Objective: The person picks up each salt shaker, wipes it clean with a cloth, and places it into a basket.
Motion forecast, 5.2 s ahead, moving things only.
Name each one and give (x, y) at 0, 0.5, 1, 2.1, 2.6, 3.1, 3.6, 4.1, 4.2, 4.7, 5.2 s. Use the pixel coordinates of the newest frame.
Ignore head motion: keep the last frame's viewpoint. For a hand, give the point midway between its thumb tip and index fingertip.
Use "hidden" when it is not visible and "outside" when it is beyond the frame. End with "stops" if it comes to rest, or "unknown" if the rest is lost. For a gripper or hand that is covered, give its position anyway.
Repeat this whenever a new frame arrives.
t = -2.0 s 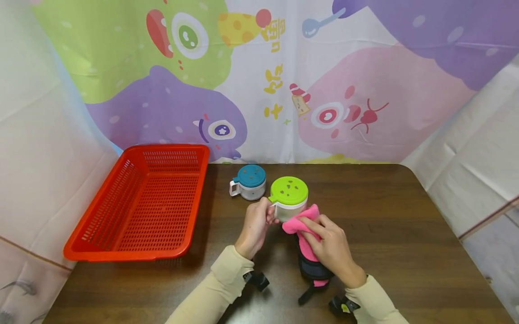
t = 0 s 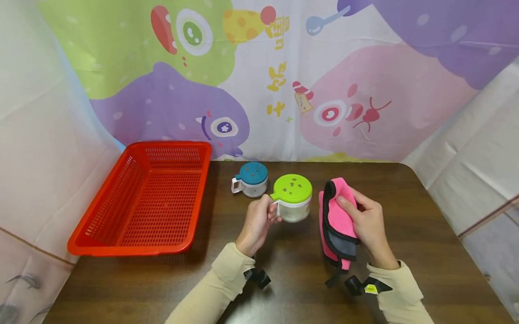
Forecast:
green-lidded salt shaker: (292, 197) (296, 198) (295, 201) (295, 206) (297, 209) (297, 210) (296, 209) (295, 209) (294, 209) (292, 206) (289, 203)
pink cloth with black trim: (337, 223) (325, 229) (326, 228) (329, 229) (331, 230) (331, 231) (331, 233) (327, 235) (326, 236) (320, 236) (311, 237)
right hand: (333, 191) (318, 196) (318, 197) (318, 198) (319, 200) (318, 200) (318, 201) (317, 204) (317, 204) (314, 205) (308, 206)

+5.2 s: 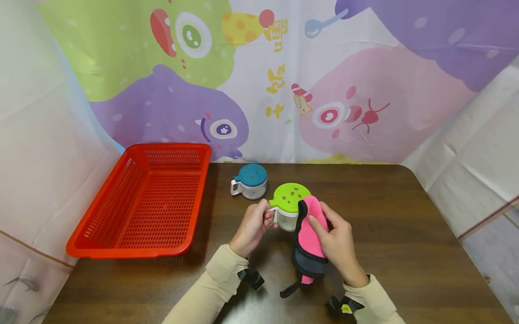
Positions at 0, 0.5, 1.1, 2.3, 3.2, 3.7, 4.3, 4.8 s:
green-lidded salt shaker: (288, 205) (285, 203) (288, 202) (295, 214) (294, 216) (295, 219) (296, 224) (297, 227)
pink cloth with black trim: (311, 239) (306, 242) (310, 244) (332, 234) (331, 231) stops
left hand: (266, 208) (264, 208) (263, 207) (264, 213) (262, 214) (263, 215) stops
right hand: (307, 208) (302, 212) (305, 214) (320, 202) (314, 203) (312, 203) (310, 206) (310, 207)

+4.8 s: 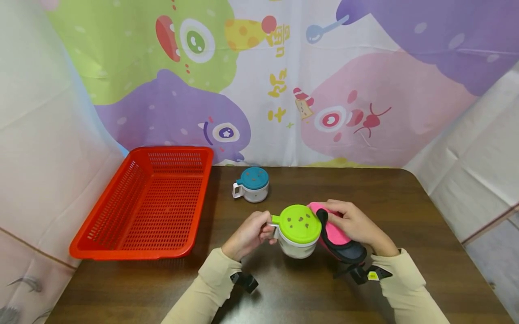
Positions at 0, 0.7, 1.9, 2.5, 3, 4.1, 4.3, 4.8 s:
green-lidded salt shaker: (298, 230) (300, 235) (305, 245) stops
pink cloth with black trim: (337, 234) (336, 233) (326, 225) (318, 223) (327, 226) (322, 220) (321, 220) (317, 222)
right hand: (311, 210) (309, 209) (299, 207) (293, 211) (301, 207) (292, 209) (289, 211) (285, 214)

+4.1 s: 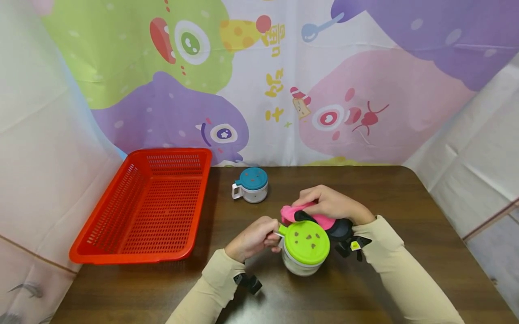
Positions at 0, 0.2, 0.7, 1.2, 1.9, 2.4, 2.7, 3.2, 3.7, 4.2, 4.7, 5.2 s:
green-lidded salt shaker: (305, 248) (305, 248) (303, 246) (301, 246) (300, 243) (299, 243) (298, 242) (300, 245) (302, 247) (300, 245) (299, 243) (296, 239)
pink cloth with black trim: (321, 219) (321, 219) (317, 221) (320, 224) (325, 229) (328, 231) (329, 227) (328, 222) (319, 223) (322, 227) (325, 230) (326, 230)
right hand: (291, 209) (289, 210) (284, 214) (286, 218) (285, 224) (293, 221) (296, 214) (296, 209) (285, 214) (284, 218) (283, 220) (290, 213)

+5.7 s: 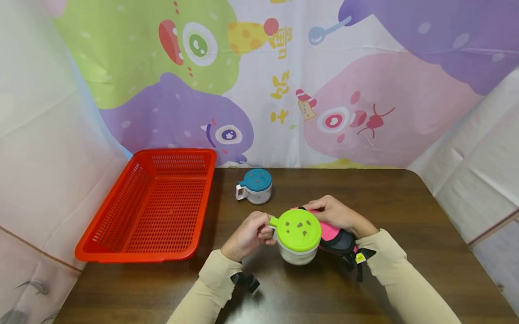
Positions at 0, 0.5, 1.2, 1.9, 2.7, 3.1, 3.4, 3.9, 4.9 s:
green-lidded salt shaker: (298, 237) (296, 231) (292, 224) (293, 219) (291, 216) (289, 214) stops
pink cloth with black trim: (330, 233) (331, 232) (331, 230) (332, 231) (330, 231) (329, 232) (328, 233) (327, 234) (344, 220)
left hand: (264, 223) (262, 220) (260, 216) (260, 213) stops
right hand: (298, 210) (302, 206) (305, 202) (309, 199) (311, 200) (311, 201) (310, 201) (308, 205) (325, 196)

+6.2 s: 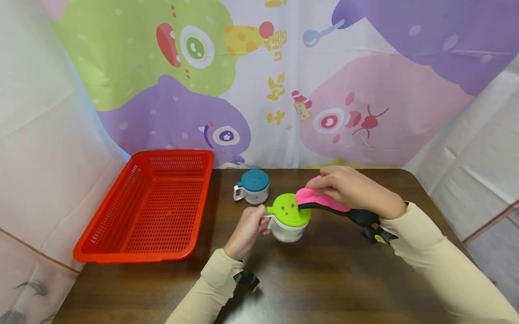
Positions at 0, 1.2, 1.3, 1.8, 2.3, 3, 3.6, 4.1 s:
green-lidded salt shaker: (289, 219) (290, 225) (291, 227) (290, 232) (291, 228) (288, 221) stops
pink cloth with black trim: (325, 201) (303, 205) (301, 206) (298, 216) (307, 213) (324, 204) (326, 194) (313, 197)
right hand: (308, 191) (288, 196) (286, 199) (281, 210) (292, 206) (306, 196) (308, 184) (293, 186)

